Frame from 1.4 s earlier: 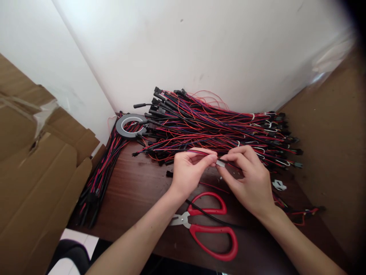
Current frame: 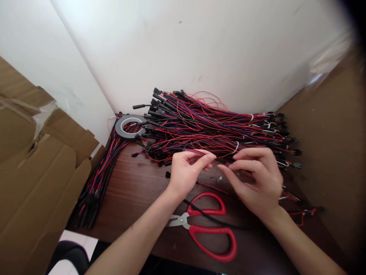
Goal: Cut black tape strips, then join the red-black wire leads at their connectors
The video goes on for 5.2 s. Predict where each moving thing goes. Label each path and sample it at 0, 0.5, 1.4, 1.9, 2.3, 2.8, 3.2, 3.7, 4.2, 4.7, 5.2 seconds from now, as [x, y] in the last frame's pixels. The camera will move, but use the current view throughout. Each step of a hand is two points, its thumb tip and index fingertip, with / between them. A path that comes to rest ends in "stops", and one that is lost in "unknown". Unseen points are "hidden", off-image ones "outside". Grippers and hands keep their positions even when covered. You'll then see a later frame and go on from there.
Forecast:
left hand: [219, 155]/[217, 157] [217, 156]/[219, 158] [225, 160]/[220, 157] [225, 160]/[215, 160] [224, 161]/[215, 156] [226, 162]/[221, 162] [221, 154]/[217, 158] [222, 158]/[221, 160] [220, 154]/[217, 156] stops
right hand: [223, 164]/[230, 166] [223, 162]/[219, 160] [220, 163]/[220, 167] [219, 164]/[218, 168] [221, 163]/[218, 161] [220, 164]/[218, 164] [221, 163]/[219, 162] [222, 163]/[217, 167] [220, 164]/[220, 156] [222, 162]/[220, 163] [223, 163]/[220, 163]

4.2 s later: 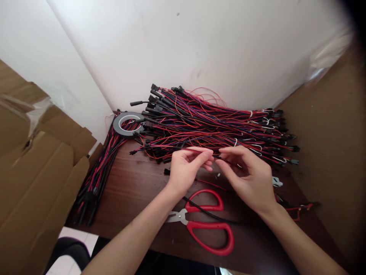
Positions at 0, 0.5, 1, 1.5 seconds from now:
left hand: [217, 151]/[214, 153] [216, 150]/[213, 156] [216, 149]/[214, 157] [211, 145]/[210, 148]
right hand: [218, 161]/[218, 153] [219, 159]/[217, 160] [221, 160]/[217, 160] [224, 159]/[218, 157]

